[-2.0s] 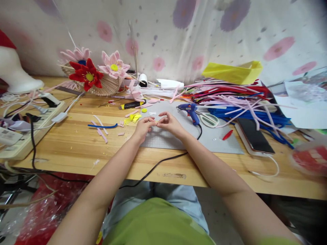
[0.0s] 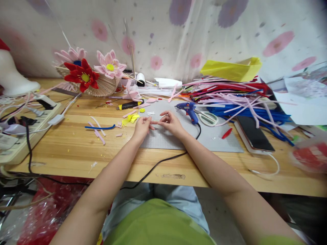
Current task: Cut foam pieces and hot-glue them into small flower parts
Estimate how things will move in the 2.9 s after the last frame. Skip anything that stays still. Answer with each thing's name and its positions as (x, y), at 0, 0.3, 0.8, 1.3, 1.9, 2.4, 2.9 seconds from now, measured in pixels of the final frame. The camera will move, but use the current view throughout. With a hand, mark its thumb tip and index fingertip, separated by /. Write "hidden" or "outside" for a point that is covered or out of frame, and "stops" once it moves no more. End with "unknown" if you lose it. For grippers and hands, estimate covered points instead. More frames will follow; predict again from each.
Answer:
left hand: (154, 115)/(149, 120) (160, 122)/(148, 119) (152, 117)/(142, 115) (150, 121)/(150, 117) (147, 121)/(150, 114) (147, 117)/(148, 113) (141, 113)/(141, 110)
right hand: (157, 123)/(161, 116) (155, 125)/(161, 120) (160, 124)/(164, 120) (174, 112)/(173, 112) (171, 117)/(169, 116) (166, 117)/(166, 118) (167, 109)/(168, 112)

